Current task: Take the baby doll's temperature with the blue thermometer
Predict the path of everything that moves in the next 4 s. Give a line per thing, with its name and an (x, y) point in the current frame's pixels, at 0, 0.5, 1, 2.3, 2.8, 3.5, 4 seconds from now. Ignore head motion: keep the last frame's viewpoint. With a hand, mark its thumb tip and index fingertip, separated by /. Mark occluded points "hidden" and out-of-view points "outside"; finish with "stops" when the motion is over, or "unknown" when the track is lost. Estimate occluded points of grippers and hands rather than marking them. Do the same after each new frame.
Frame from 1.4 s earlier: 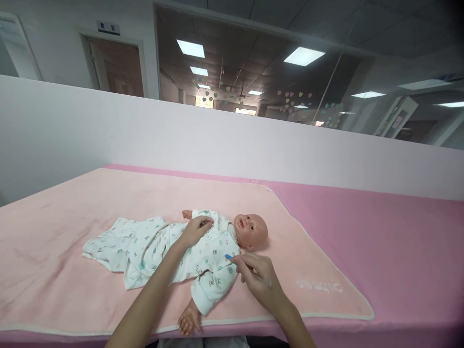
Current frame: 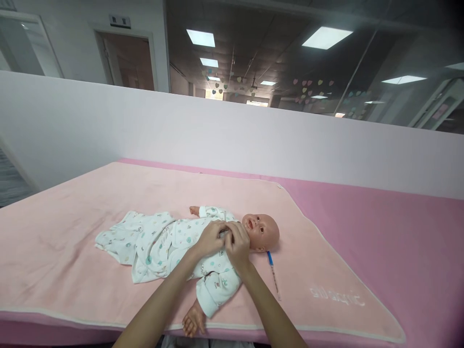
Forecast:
left hand: (227, 235)/(232, 236) (229, 232)/(235, 235) (230, 232)/(234, 231) (213, 240)/(214, 239) stops
right hand: (232, 231)/(223, 224) (234, 237)/(228, 225) (235, 234)/(228, 228) (226, 234)/(222, 237) (226, 234)/(223, 236) (219, 243)/(214, 239) (221, 236)/(217, 238)

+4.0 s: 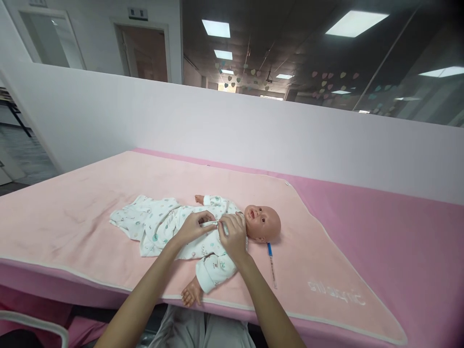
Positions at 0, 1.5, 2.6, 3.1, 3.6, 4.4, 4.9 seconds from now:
left hand: (218, 225)/(216, 223) (196, 227)/(201, 228) (196, 232)/(199, 233) (224, 217)/(225, 214) (223, 199)/(223, 206) (215, 190)/(220, 194) (218, 205)/(215, 203)
right hand: (223, 223)/(219, 224) (224, 224)/(221, 224) (227, 226)/(224, 222) (273, 281)/(281, 277) unknown

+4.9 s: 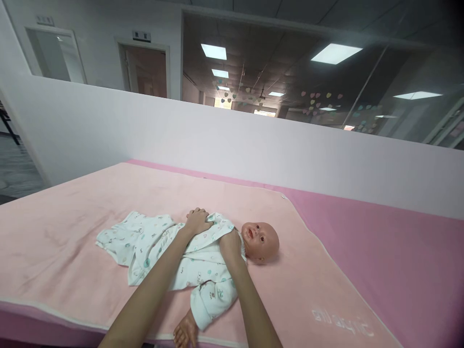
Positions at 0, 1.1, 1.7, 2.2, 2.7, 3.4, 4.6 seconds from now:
left hand: (213, 223)/(210, 220) (214, 228)/(210, 219) (213, 225)/(210, 219) (213, 225)/(211, 219) (213, 225)/(211, 220) (228, 234)/(232, 231) (220, 222)/(222, 221)
right hand: (223, 229)/(215, 228) (256, 217)/(255, 222) (261, 229)/(255, 227) (266, 229)/(260, 226) (269, 230)/(263, 228) (274, 228)/(270, 227) (232, 230)/(227, 235)

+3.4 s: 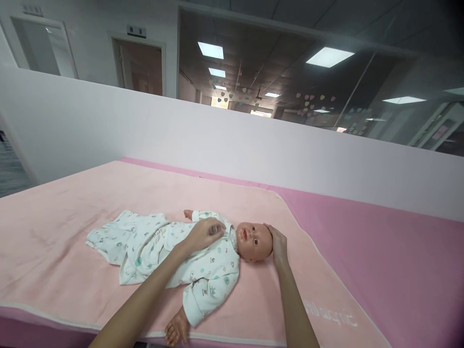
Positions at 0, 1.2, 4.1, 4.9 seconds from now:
white patterned baby wrap top: (199, 255) (197, 254) (193, 268) (196, 255)
left hand: (222, 232)/(226, 228) (214, 220)/(217, 219) (238, 246)/(239, 218) (223, 228)/(228, 231)
right hand: (268, 226)/(263, 224) (226, 228)/(221, 233) (270, 297)/(256, 278) (227, 244)/(221, 229)

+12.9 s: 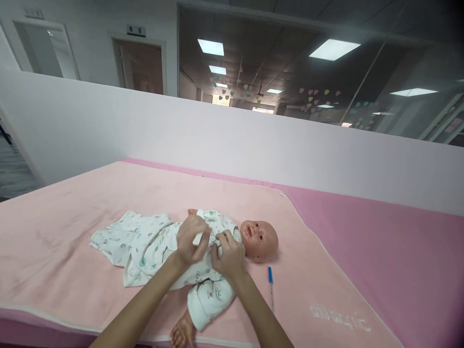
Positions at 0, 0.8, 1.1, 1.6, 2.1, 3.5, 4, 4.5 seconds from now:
right hand: (216, 245)/(215, 242) (219, 242)/(217, 243) (219, 242)/(217, 243) (217, 242)/(216, 243) (218, 242)/(216, 243) (197, 248)/(195, 245) stops

